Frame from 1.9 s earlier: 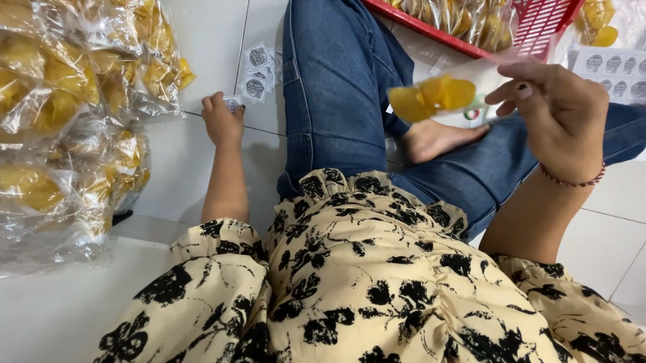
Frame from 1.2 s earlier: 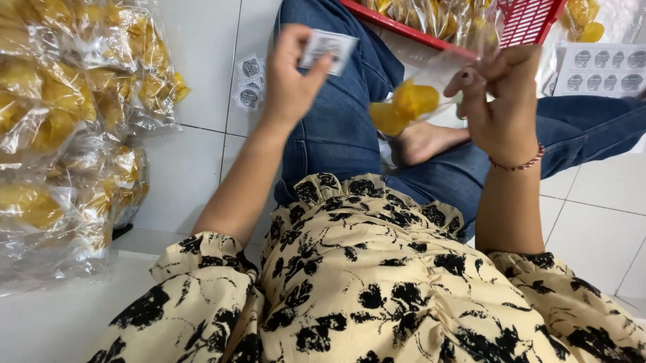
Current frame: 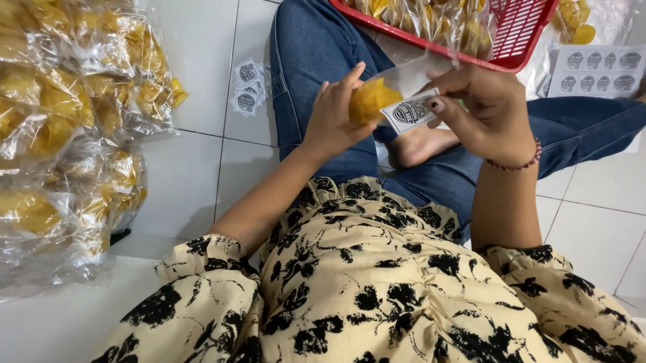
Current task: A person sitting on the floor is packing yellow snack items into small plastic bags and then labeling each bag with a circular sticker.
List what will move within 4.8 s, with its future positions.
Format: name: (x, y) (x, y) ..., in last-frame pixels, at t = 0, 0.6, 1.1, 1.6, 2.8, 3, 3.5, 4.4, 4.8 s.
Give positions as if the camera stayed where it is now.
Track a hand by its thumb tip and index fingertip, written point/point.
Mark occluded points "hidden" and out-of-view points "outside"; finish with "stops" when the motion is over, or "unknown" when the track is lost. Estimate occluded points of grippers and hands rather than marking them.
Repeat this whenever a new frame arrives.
clear bag of yellow chips: (384, 96) (376, 91) (377, 89) (377, 88) (376, 77) (376, 81) (374, 81) (382, 74) (380, 81)
white label with round logo: (413, 111) (494, 68) (463, 89) (464, 93) (416, 84) (412, 92) (411, 88) (413, 79) (405, 88)
left hand: (381, 125)/(362, 67) (351, 108)/(343, 61) (347, 108)/(341, 57) (346, 109)/(342, 57) (356, 106)/(300, 30) (351, 98)/(309, 37) (360, 96)/(313, 39) (343, 86)/(335, 48) (356, 105)/(340, 59)
right hand: (434, 103)/(436, 93) (511, 65)/(526, 59) (480, 85)/(491, 75) (484, 92)/(495, 82) (441, 93)/(438, 75) (445, 105)/(432, 80) (417, 98)/(430, 80) (437, 85)/(439, 75) (419, 104)/(428, 75)

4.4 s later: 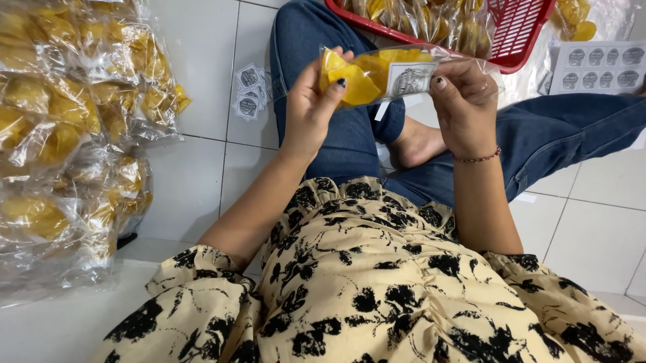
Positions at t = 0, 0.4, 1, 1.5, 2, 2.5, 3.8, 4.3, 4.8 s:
clear bag of yellow chips: (382, 75) (380, 82) (380, 82) (380, 83) (381, 84) (390, 76) (446, 123) (441, 139) (417, 143)
white label with round logo: (411, 80) (403, 89) (400, 87) (397, 90) (398, 87) (384, 84) hidden hidden hidden
left hand: (342, 87)/(334, 48) (356, 105)/(339, 60) (350, 97)/(344, 61) (342, 91)/(345, 60) (341, 90)/(345, 60) (335, 81)/(339, 52) (413, 138)/(418, 73) (412, 97)/(438, 102) (416, 118)/(438, 98)
right hand: (437, 85)/(440, 74) (420, 104)/(428, 74) (426, 96)/(433, 87) (425, 93)/(429, 87) (424, 97)/(438, 83) (416, 86)/(412, 82) (456, 116)/(458, 105) (459, 103)/(454, 101) (422, 137)/(421, 114)

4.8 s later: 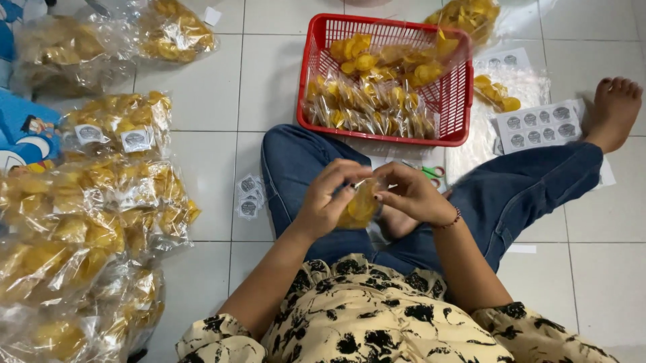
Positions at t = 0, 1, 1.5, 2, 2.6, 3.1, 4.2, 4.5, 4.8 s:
clear bag of yellow chips: (359, 204) (413, 150) (467, 90) (448, 82) (439, 83) (439, 83) hidden hidden hidden
clear bag of yellow chips: hidden hidden hidden hidden hidden hidden (354, 209) (337, 205) (328, 219)
red plastic basket: (387, 80) (387, 80) (393, 86) (396, 77) (392, 78) (388, 83) (365, 153) stops
left hand: (357, 185)/(369, 169) (370, 171)/(378, 136) (310, 110)/(296, 84) (307, 105)/(297, 81) (307, 108)/(296, 83) (304, 109)/(288, 85) (328, 214)/(327, 197) (308, 211)/(302, 198) (300, 209)/(292, 202)
right hand: (375, 197)/(371, 180) (428, 161)/(422, 138) (467, 92)/(476, 82) (463, 69)/(459, 77) (473, 63)/(475, 58) (461, 60)/(459, 46) (428, 184)/(435, 186) (453, 211)/(450, 212) (384, 229)/(375, 218)

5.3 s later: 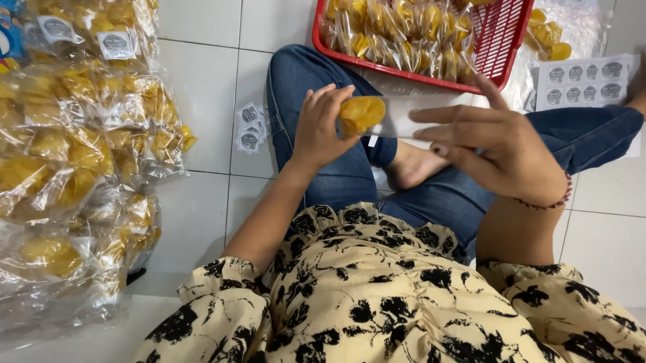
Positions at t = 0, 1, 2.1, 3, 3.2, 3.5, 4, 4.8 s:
clear bag of yellow chips: (376, 115) (419, 112) (446, 123) (386, 113) (382, 118) (373, 131) stops
white label with round logo: (249, 140) hidden (252, 137) (391, 138) (395, 135) (401, 147) (516, 86) (456, 143)
left hand: (361, 132)/(351, 90) (278, 123)/(274, 108) (257, 144)/(237, 133) (373, 134)/(368, 124) (369, 141)/(363, 123) (384, 148)/(378, 119) (366, 159)/(364, 115) (355, 156)/(362, 104)
right hand: (435, 155)/(434, 156) (516, 92)/(506, 77) (547, 100)/(531, 104) (424, 125)/(425, 103) (438, 119)/(442, 101) (457, 113)/(462, 98) (549, 78)/(550, 61) (447, 142)/(468, 123)

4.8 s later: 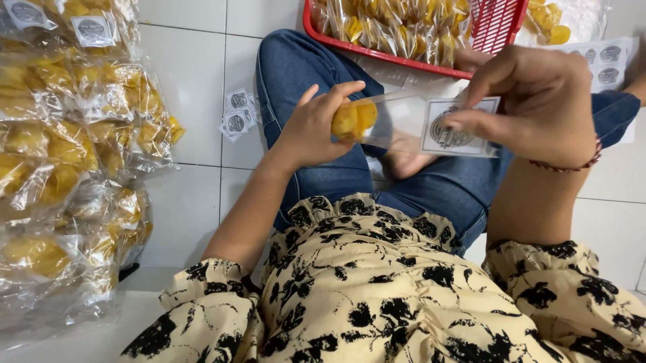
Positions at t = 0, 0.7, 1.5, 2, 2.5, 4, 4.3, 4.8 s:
clear bag of yellow chips: (371, 119) (365, 112) (393, 68) (380, 84) (377, 88) (384, 88) stops
white label with round logo: (456, 128) (414, 128) (442, 66) (412, 85) (402, 88) (399, 90) (398, 89) (401, 85)
left hand: (351, 143)/(359, 86) (344, 134)/(352, 76) (324, 80)/(305, 14) (352, 103)/(337, 62) (360, 94)/(347, 69) (334, 82)/(353, 58) (332, 85)/(351, 58) (340, 89)/(356, 61)
right hand: (450, 125)/(474, 105) (441, 163)/(445, 136) (473, 81)/(471, 63) (436, 86)/(439, 68) (434, 85)/(436, 79) (419, 95)/(424, 90) (418, 93)/(420, 80) (427, 88)/(435, 70)

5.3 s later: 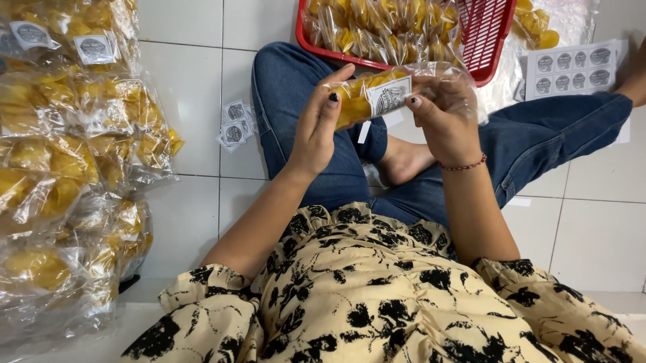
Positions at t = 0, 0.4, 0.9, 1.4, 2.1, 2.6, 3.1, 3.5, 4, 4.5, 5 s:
clear bag of yellow chips: (380, 95) (381, 98) (382, 101) (386, 103) (369, 100) (389, 139) (389, 131) (379, 132) (391, 118) (414, 100) (452, 101)
white label with round logo: (390, 97) (387, 102) (382, 108) (382, 112) (350, 107) hidden hidden hidden hidden hidden hidden
left hand: (336, 98)/(350, 69) (338, 99)/(354, 71) (342, 104)/(357, 76) (348, 110)/(366, 85) (320, 89)/(346, 79) (363, 117)/(367, 105) (384, 110)/(391, 99) (377, 104)/(383, 90) (376, 119)/(399, 121) (394, 123)/(402, 84) (429, 116)/(449, 89)
right hand: (414, 103)/(420, 81) (420, 104)/(444, 87) (412, 108)/(425, 81) (413, 107)/(429, 89) (586, 77)/(553, 84) (424, 131)/(428, 124) (420, 112)/(419, 97) (411, 114)/(412, 105) (412, 131)/(412, 87) (431, 110)/(441, 78) (464, 110)/(459, 77)

